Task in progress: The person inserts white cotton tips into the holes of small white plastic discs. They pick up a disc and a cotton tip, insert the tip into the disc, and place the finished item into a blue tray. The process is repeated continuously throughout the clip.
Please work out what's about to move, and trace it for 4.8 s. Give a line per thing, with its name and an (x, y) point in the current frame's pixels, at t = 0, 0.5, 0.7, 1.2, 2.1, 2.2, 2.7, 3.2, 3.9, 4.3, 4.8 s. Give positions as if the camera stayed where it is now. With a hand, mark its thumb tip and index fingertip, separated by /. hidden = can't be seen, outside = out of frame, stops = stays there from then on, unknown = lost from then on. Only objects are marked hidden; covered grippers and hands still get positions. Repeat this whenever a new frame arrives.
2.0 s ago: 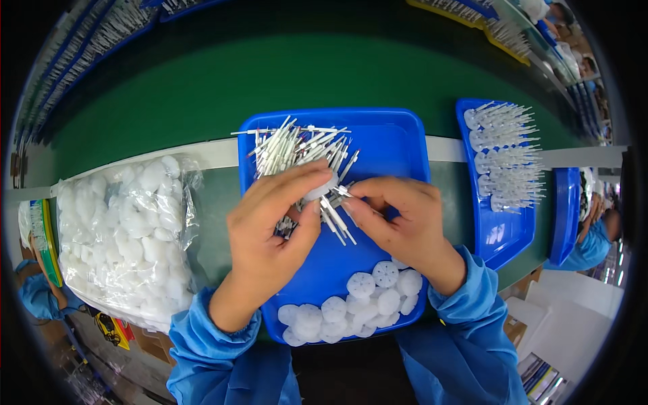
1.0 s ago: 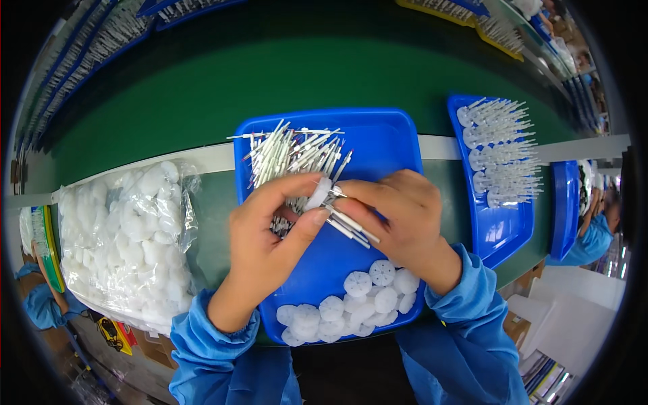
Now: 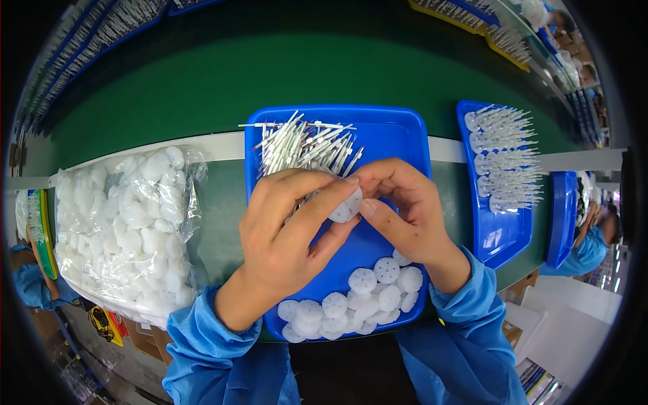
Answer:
white plastic disc: (345, 204) (354, 208) (364, 229) (363, 243) (487, 215) (486, 208) stops
white plastic disc: hidden hidden hidden hidden hidden hidden hidden hidden (330, 193) (333, 195) (340, 209)
white plastic disc: (362, 281) (362, 281) (362, 281) (362, 281) (362, 281) (362, 281) (362, 281) (367, 276) (327, 273) stops
left hand: (340, 216)/(352, 183) (346, 218)/(357, 183) (345, 234)/(372, 197) (332, 251)/(355, 227) (300, 262)/(311, 252) (303, 261)/(313, 255) (309, 253)/(320, 245) (347, 280)/(367, 267) (329, 207)/(339, 168) (327, 208)/(343, 176) (331, 228)/(344, 189)
right hand: (355, 209)/(353, 178) (366, 198)/(361, 184) (376, 221)/(373, 211) (379, 247)/(379, 235) (482, 229)/(489, 223) (477, 239)/(484, 233) (405, 230)/(408, 219) (356, 173)/(351, 168) (365, 215)/(364, 199) (362, 220)/(363, 204) (358, 213)/(367, 204)

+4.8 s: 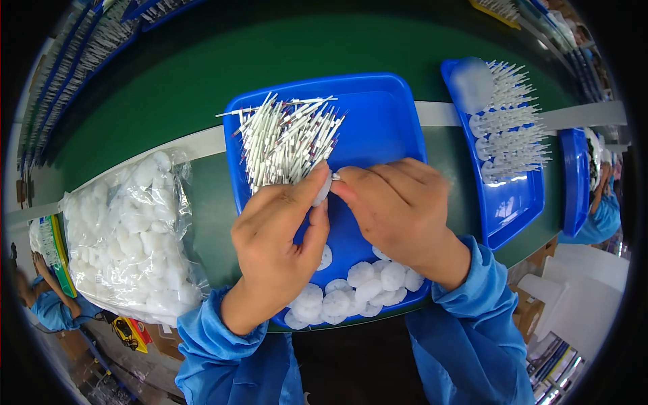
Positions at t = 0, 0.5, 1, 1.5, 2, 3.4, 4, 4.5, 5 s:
white plastic disc: (322, 188) (326, 195) (341, 207) (253, 175) (308, 183) (312, 187) (316, 190) (335, 201) (316, 196)
white cotton tip stick: (336, 177) (324, 183) (310, 190) (293, 198) (336, 222) hidden hidden hidden (340, 214)
white cotton tip stick: hidden hidden hidden hidden (352, 184) (328, 177) hidden hidden hidden
left hand: (317, 209)/(321, 166) (335, 216)/(324, 171) (344, 221)/(347, 178) (254, 187)/(254, 147) (306, 195)/(310, 158) (309, 206)/(310, 169) (327, 214)/(313, 168) (329, 215)/(340, 175) (321, 213)/(321, 175)
right hand: (342, 190)/(348, 179) (348, 203)/(346, 164) (352, 202)/(352, 181) (330, 213)/(319, 202) (350, 196)/(353, 180) (337, 190)/(341, 178) (344, 195)/(339, 165) (349, 196)/(352, 177) (390, 197)/(377, 177)

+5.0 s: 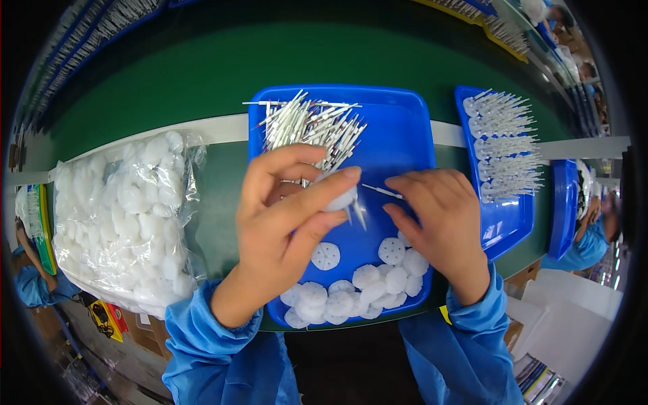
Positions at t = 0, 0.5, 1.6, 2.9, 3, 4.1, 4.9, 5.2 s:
white plastic disc: (339, 194) (332, 187) (329, 191) (337, 194) (303, 170) (320, 174) (330, 183) (331, 187)
white cotton tip stick: (360, 215) (336, 231) hidden hidden hidden (329, 222) hidden hidden
white cotton tip stick: hidden (353, 225) (353, 229) hidden hidden (335, 218) hidden hidden
white cotton tip stick: (383, 191) (363, 194) (348, 185) hidden hidden (349, 206) (355, 220) (359, 223)
left hand: (340, 212)/(348, 175) (326, 198)/(332, 159) (327, 208)/(332, 175) (333, 214)/(345, 175) (303, 190)/(312, 156) (310, 190)/(316, 161) (322, 205)/(331, 172) (326, 209)/(334, 175)
right hand: (398, 205)/(390, 185) (359, 201)/(363, 186) (350, 196)/(356, 190) (361, 213)/(365, 201) (357, 210)/(355, 199) (356, 200)/(359, 183) (349, 192)/(357, 184) (348, 194)/(356, 182)

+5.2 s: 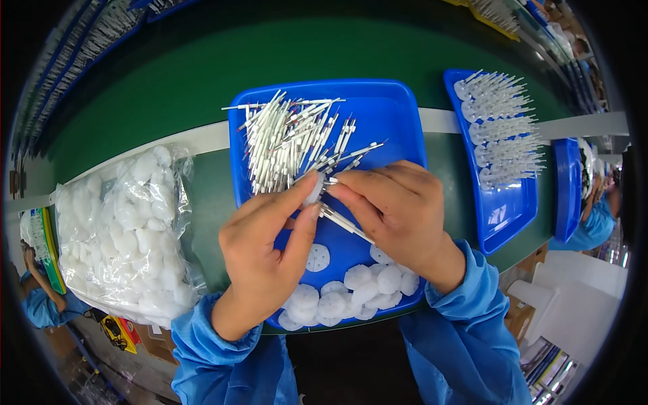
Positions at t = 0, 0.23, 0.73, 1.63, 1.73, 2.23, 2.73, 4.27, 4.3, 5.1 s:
white plastic disc: (314, 188) (315, 187) (315, 203) (320, 208) (324, 211) (284, 195) (300, 193) (311, 189) (310, 189) (323, 204)
white cotton tip stick: hidden hidden hidden hidden hidden (298, 243) (319, 230) hidden hidden hidden
white cotton tip stick: hidden hidden hidden hidden hidden (310, 230) (331, 232) hidden hidden hidden
white cotton tip stick: (345, 224) (349, 222) hidden hidden hidden (320, 229) (348, 223) hidden hidden hidden
white cotton tip stick: hidden hidden hidden hidden hidden hidden (391, 194) (333, 186) (332, 185) hidden
left hand: (312, 211)/(315, 176) (319, 214)/(314, 176) (326, 223)/(325, 181) (327, 221)/(338, 183) (329, 222)/(341, 185) (293, 197)/(307, 170) (302, 211)/(317, 158) (313, 212)/(315, 175) (314, 213)/(315, 175) (328, 226)/(332, 181)
right hand: (334, 193)/(341, 181) (336, 195)/(340, 180) (341, 206)/(336, 176) (342, 217)/(341, 179) (344, 215)/(343, 182) (365, 181)/(360, 169) (370, 202)/(379, 187) (341, 201)/(341, 185) (340, 202)/(340, 185) (347, 202)/(343, 180)

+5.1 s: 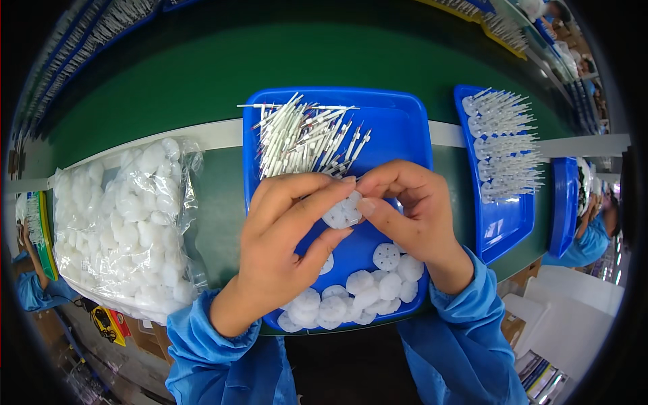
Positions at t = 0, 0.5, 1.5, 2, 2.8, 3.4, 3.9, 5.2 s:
white plastic disc: (343, 209) (341, 208) (350, 217) (361, 215) (411, 229) (524, 201) (534, 207) hidden
white plastic disc: (323, 262) (323, 262) (323, 262) (323, 262) (323, 262) (323, 262) (324, 260) (321, 196)
left hand: (336, 230)/(346, 186) (336, 228)/(349, 186) (332, 232)/(358, 191) (328, 228)/(346, 206) (310, 231)/(321, 216) (304, 263)/(319, 247) (312, 272)/(324, 243) (320, 210)/(329, 179)
right hand: (357, 208)/(355, 185) (353, 219)/(355, 190) (356, 211)/(358, 199) (374, 229)/(373, 215) (393, 235)/(401, 225) (511, 208)/(512, 212) (401, 208)/(399, 197) (355, 214)/(359, 201)

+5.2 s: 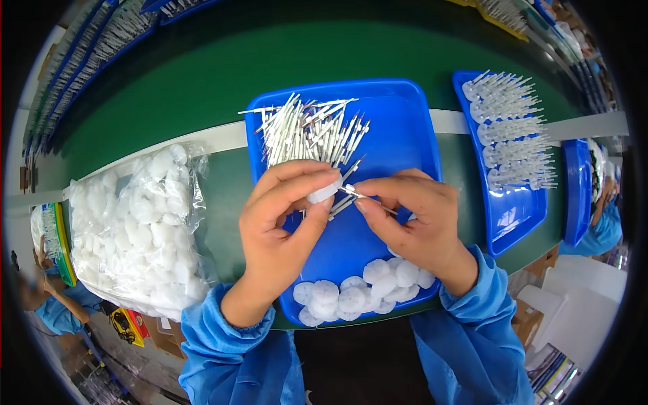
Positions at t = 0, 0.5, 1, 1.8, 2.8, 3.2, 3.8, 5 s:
white plastic disc: (324, 189) (334, 195) (336, 200) (349, 213) (300, 184) (310, 186) (317, 187) (329, 202)
white cotton tip stick: (367, 198) (353, 188) hidden hidden (342, 209) (347, 218) (346, 206) hidden
white cotton tip stick: hidden hidden hidden hidden (367, 187) (354, 196) (347, 192) (343, 193)
left hand: (325, 204)/(331, 173) (328, 212)/(334, 176) (342, 221)/(332, 176) (348, 227)/(354, 194) (311, 191)/(307, 151) (317, 196)/(313, 164) (310, 197)/(319, 169) (322, 215)/(328, 186)
right hand: (360, 206)/(362, 193) (361, 202)/(363, 186) (360, 207)/(360, 178) (359, 222)/(357, 190) (370, 194)/(366, 189) (363, 209)/(353, 193) (353, 209)/(350, 193) (348, 204)/(353, 194)

